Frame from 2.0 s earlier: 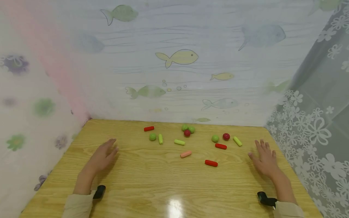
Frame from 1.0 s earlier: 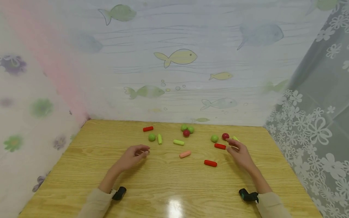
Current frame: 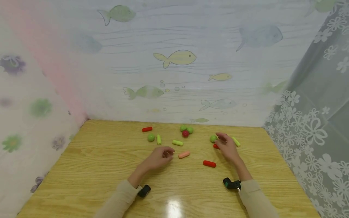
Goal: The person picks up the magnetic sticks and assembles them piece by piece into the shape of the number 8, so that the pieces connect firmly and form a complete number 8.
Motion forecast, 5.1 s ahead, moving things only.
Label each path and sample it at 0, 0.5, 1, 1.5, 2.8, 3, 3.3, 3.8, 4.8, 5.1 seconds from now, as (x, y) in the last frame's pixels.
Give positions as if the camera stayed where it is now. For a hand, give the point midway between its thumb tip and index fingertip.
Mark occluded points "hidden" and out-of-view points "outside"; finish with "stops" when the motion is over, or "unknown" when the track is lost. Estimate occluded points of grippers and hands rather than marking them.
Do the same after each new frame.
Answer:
peach magnetic stick: (184, 155) (184, 155) (184, 155) (180, 151) (182, 145) stops
green magnetic ball: (213, 139) (213, 139) (212, 139) (212, 139) (195, 144) stops
left hand: (173, 154) (181, 155) (180, 155) (177, 151) (179, 145) stops
right hand: (214, 137) (211, 137) (211, 138) (210, 138) (194, 143) stops

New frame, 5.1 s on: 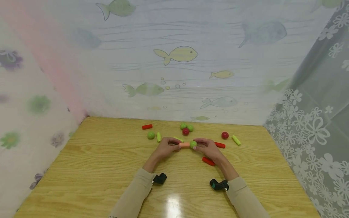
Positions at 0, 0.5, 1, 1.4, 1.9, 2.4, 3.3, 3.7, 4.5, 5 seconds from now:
green magnetic ball: (183, 126) (183, 126) (183, 126) (183, 126) (183, 126) (183, 126) (183, 126) (181, 126) (176, 127) (175, 124)
left hand: (180, 145) (180, 144) (177, 143) (173, 141) (173, 128) (176, 125) (181, 125) (179, 126) (176, 127) (174, 123)

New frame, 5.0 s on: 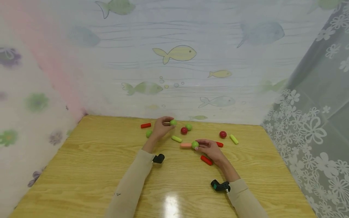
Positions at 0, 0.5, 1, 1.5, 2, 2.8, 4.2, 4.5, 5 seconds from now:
green magnetic ball: (173, 123) (173, 138) (172, 146) (174, 145) stops
left hand: (173, 123) (173, 138) (172, 146) (173, 145) stops

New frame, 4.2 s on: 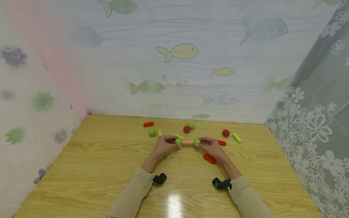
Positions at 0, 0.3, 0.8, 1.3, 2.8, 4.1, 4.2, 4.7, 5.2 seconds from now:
yellow-green magnetic stick: (160, 134) (160, 134) (160, 134) (160, 134) (160, 134) (162, 140) (162, 141) (166, 150) (170, 150)
left hand: (179, 142) (178, 141) (177, 141) (177, 141) (160, 138) (158, 142) (159, 143) (162, 153) (168, 154)

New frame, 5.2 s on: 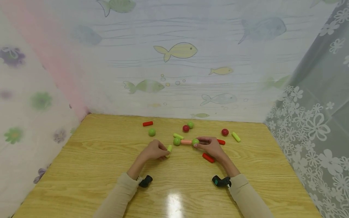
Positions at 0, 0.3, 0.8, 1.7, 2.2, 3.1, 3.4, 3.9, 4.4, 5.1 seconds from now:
yellow-green magnetic stick: (169, 150) (173, 150) stops
left hand: (167, 153) (172, 154) (174, 153) stops

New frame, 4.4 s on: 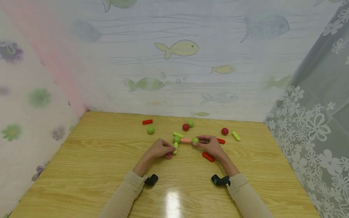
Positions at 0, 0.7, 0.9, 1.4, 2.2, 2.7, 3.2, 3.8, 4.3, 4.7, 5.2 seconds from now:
green magnetic ball: (151, 130) (151, 130) (151, 130) (151, 130) (151, 130) (151, 130) (151, 131) (162, 148) (168, 156) stops
left hand: (174, 150) (174, 150) (174, 151) (172, 151) (144, 132) (148, 129) (150, 131) (162, 149) (168, 156) stops
right hand: (194, 141) (194, 141) (194, 141) (194, 141) (195, 140) (193, 138) (180, 149) (174, 150) stops

